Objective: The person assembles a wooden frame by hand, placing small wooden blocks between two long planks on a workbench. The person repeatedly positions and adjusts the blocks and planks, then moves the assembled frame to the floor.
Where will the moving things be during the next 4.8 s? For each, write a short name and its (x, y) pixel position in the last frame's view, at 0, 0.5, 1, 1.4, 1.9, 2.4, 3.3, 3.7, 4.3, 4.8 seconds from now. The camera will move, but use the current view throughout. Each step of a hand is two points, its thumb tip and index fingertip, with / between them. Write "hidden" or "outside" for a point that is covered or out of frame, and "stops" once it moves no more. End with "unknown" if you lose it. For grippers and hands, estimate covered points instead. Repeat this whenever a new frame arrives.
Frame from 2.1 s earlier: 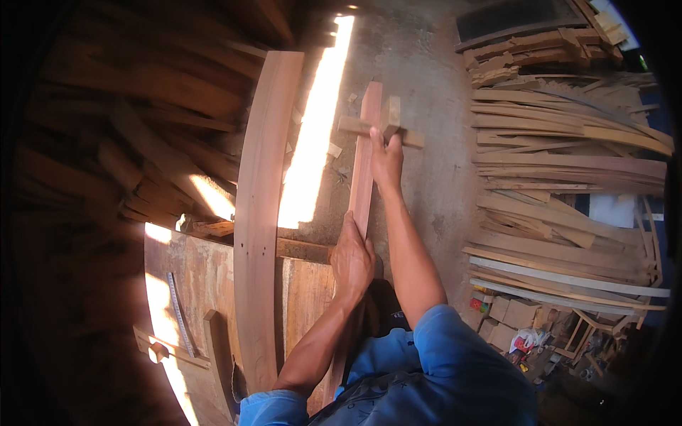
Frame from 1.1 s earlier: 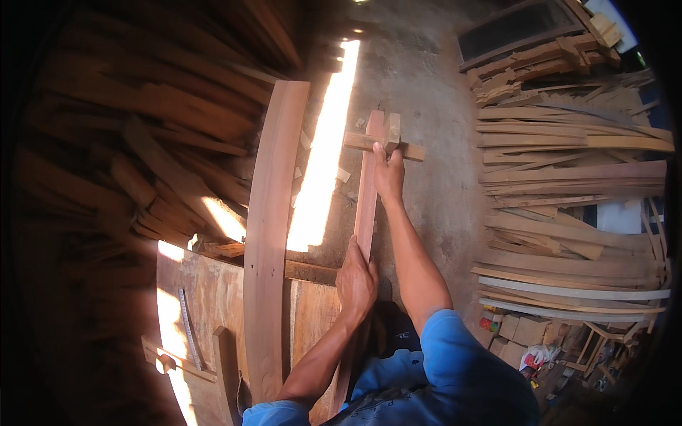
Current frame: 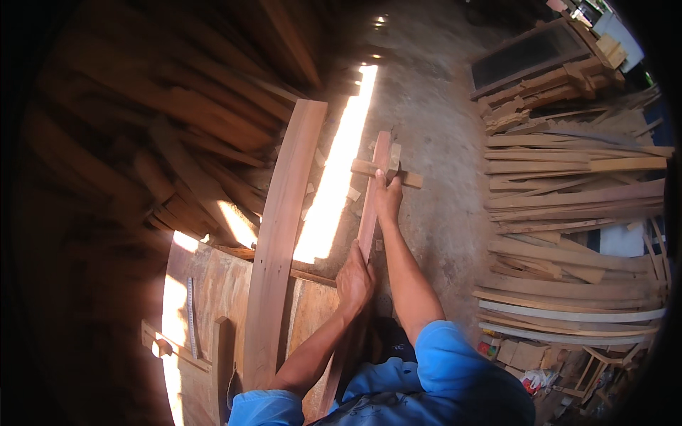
cross-shaped wooden marking gauge: (392, 170) (402, 219) (370, 410) outside outside outside outside stops
long pinkish plank with a slot: (343, 357) (331, 261) (297, 394) (297, 394) outside (286, 419) (310, 424) (319, 425) outside outside
left hand: (368, 265)/(353, 243) (366, 251)/(344, 233) (382, 425)/(346, 405) outside outside outside outside outside outside outside
right hand: (380, 170)/(386, 172) (397, 219)/(396, 215) (385, 408)/(368, 401) outside outside outside outside stops

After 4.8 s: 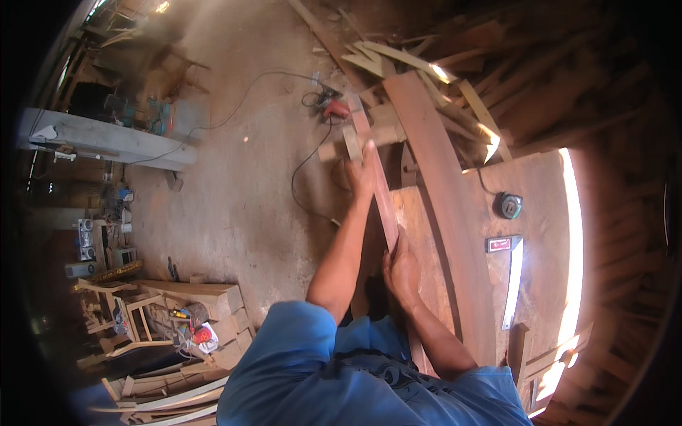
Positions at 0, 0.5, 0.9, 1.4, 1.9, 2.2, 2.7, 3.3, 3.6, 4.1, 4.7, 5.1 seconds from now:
cross-shaped wooden marking gauge: (354, 144) (357, 144) (358, 137) (360, 140) (315, 254) (296, 236) (329, 243) (310, 246) (312, 235) (315, 216) (342, 190) (387, 161)
long pinkish plank with a slot: (407, 314) (407, 302) (410, 304) (411, 296) (418, 305) (417, 305) (422, 306) (415, 301) stops
long reddish-brown plank: (469, 272) (469, 272) (469, 272) (469, 272) (469, 272) (469, 272) (469, 272) (478, 299) (475, 300) (469, 308) (459, 300) (451, 258)
left hand: (368, 143)/(361, 140) (370, 139)/(361, 131) (369, 132)/(362, 130) (376, 135)/(365, 133) (321, 254)/(317, 242) (300, 238)/(295, 224) (333, 246)/(329, 233) (316, 246)/(312, 236) (318, 235)/(314, 224) (320, 217)/(321, 209) (354, 191)/(347, 183) (404, 159)/(389, 155)
right hand: (390, 254)/(404, 228) (391, 251)/(406, 225) (391, 250)/(405, 224) (391, 245)/(408, 220) (414, 353)/(436, 341) (423, 348)/(438, 347) (432, 332)/(446, 324) (464, 321)/(500, 304) (463, 322)/(499, 310) (463, 324)/(492, 322) (456, 331)/(471, 330) (431, 252)/(453, 229)

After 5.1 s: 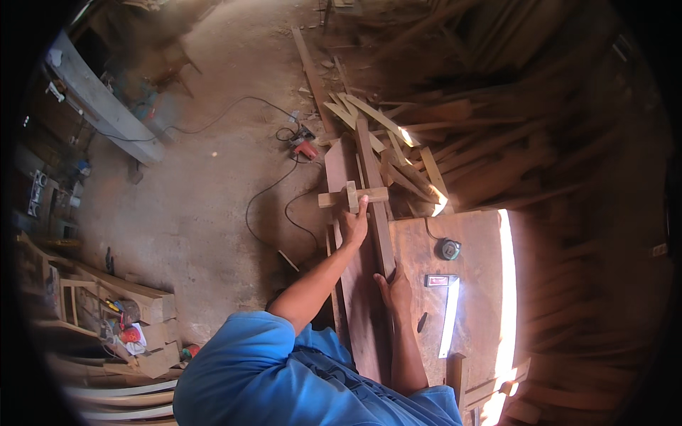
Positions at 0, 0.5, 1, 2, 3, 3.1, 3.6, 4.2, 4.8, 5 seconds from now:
cross-shaped wooden marking gauge: (352, 197) (364, 200) (346, 195) (342, 188) (350, 212) (350, 211) (345, 188) (345, 177) (344, 170) (349, 194)
long reddish-brown plank: (394, 288) (402, 286) (410, 332) (400, 340) (391, 286) (391, 286) (393, 277) stops
left hand: (367, 198)/(354, 193) (377, 201)/(366, 195) (363, 195)/(348, 190) (361, 191)/(344, 193) (366, 211)/(355, 207) (365, 208)/(355, 206) (365, 194)/(352, 187) (362, 175)/(351, 171) (359, 170)/(348, 169) (364, 192)/(353, 185)
right hand: (377, 280)/(398, 263) (377, 277)/(393, 259) (373, 274)/(385, 260) (369, 274)/(376, 262) (367, 285)/(383, 265) (367, 286)/(383, 265) (368, 284)/(384, 262) stops

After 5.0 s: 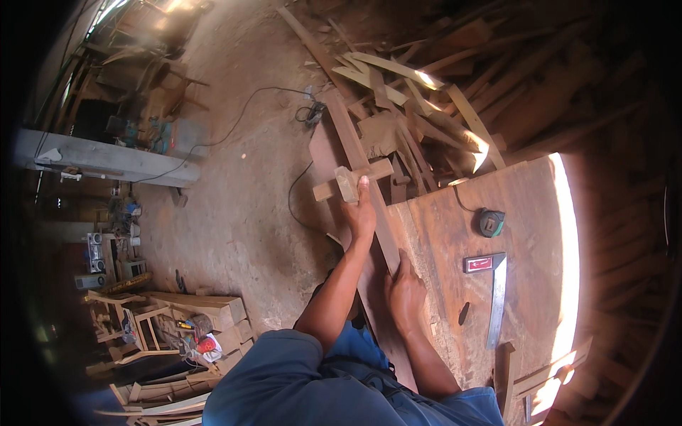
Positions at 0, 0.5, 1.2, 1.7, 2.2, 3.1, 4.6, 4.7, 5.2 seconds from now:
cross-shaped wooden marking gauge: (347, 183) (349, 138) (280, 336) (298, 363) (373, 340) (394, 286) (391, 275) (390, 270) (394, 280)
long reddish-brown plank: (403, 288) (407, 280) (442, 376) (456, 381) (445, 381) (437, 390) (437, 383) stops
left hand: (364, 176)/(352, 169) (364, 137)/(355, 136) (280, 336)/(273, 330) (298, 366)/(291, 354) (386, 348)/(381, 330) (416, 295)/(402, 284) (414, 287)/(395, 265) (409, 276)/(392, 261) (415, 283)/(400, 270)
right hand: (390, 276)/(406, 251) (392, 253)/(406, 232) (434, 381)/(461, 372) (450, 397)/(467, 390) (442, 399)/(454, 398) (435, 409)/(449, 401) (435, 404)/(450, 395) stops

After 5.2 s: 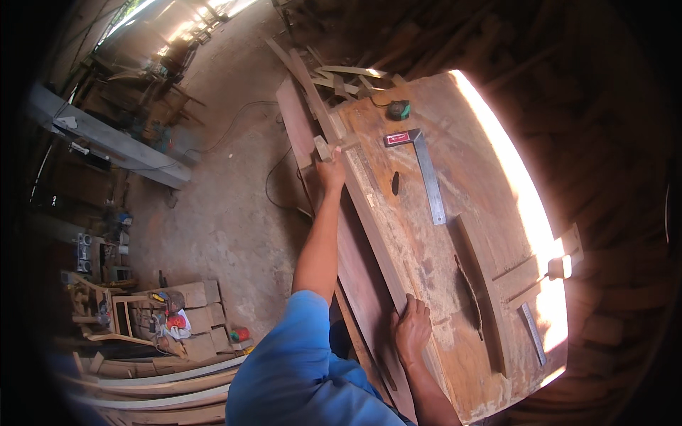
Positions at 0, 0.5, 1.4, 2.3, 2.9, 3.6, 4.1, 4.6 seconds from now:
cross-shaped wooden marking gauge: (324, 149) (319, 143) (346, 212) (288, 372) (355, 351) (390, 315) (381, 298) (377, 285)
long reddish-brown plank: (391, 279) (389, 277) (402, 280) (425, 381) (427, 353) (430, 368) (428, 364) (424, 350)
left hand: (339, 146)/(329, 144) (336, 140)/(322, 138) (360, 209)/(354, 203) (289, 373)/(285, 363) (369, 358)/(356, 342) (408, 317)/(387, 308) (399, 297)/(377, 287) (396, 282)/(377, 274)
right hand: (395, 315)/(410, 296) (395, 317)/(410, 296) (399, 301)/(414, 293) outside (441, 412)/(465, 395) (437, 417)/(450, 403) stops

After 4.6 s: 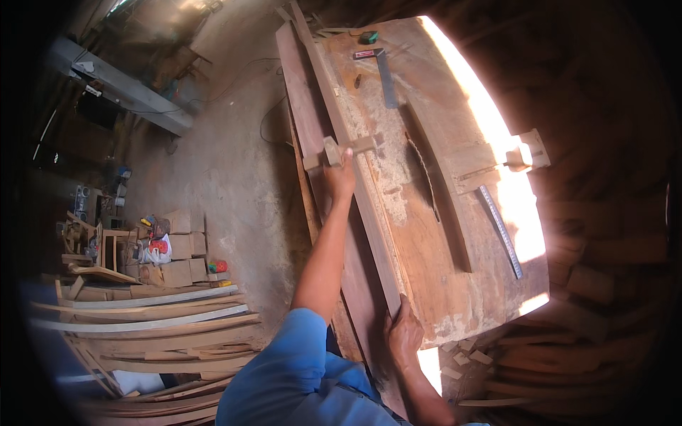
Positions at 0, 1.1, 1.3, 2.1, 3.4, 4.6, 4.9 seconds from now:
cross-shaped wooden marking gauge: (332, 152) (335, 166) (327, 133) (334, 153) (311, 372) (409, 308) (415, 326)
long reddish-brown plank: (375, 224) (376, 233) (374, 229) (378, 240) (406, 294) (430, 332) (434, 355)
left hand: (348, 148)/(334, 144) (351, 158)/(334, 155) (342, 133)/(332, 136) (351, 152)/(335, 148) (316, 376)/(303, 360) (425, 311)/(405, 299) (429, 328)/(408, 319)
right hand: (390, 318)/(405, 296) (389, 316)/(404, 295) (387, 316)/(403, 295) (387, 311)/(403, 294) (435, 399)/(446, 385) (445, 415)/(461, 399) (444, 416)/(458, 401)

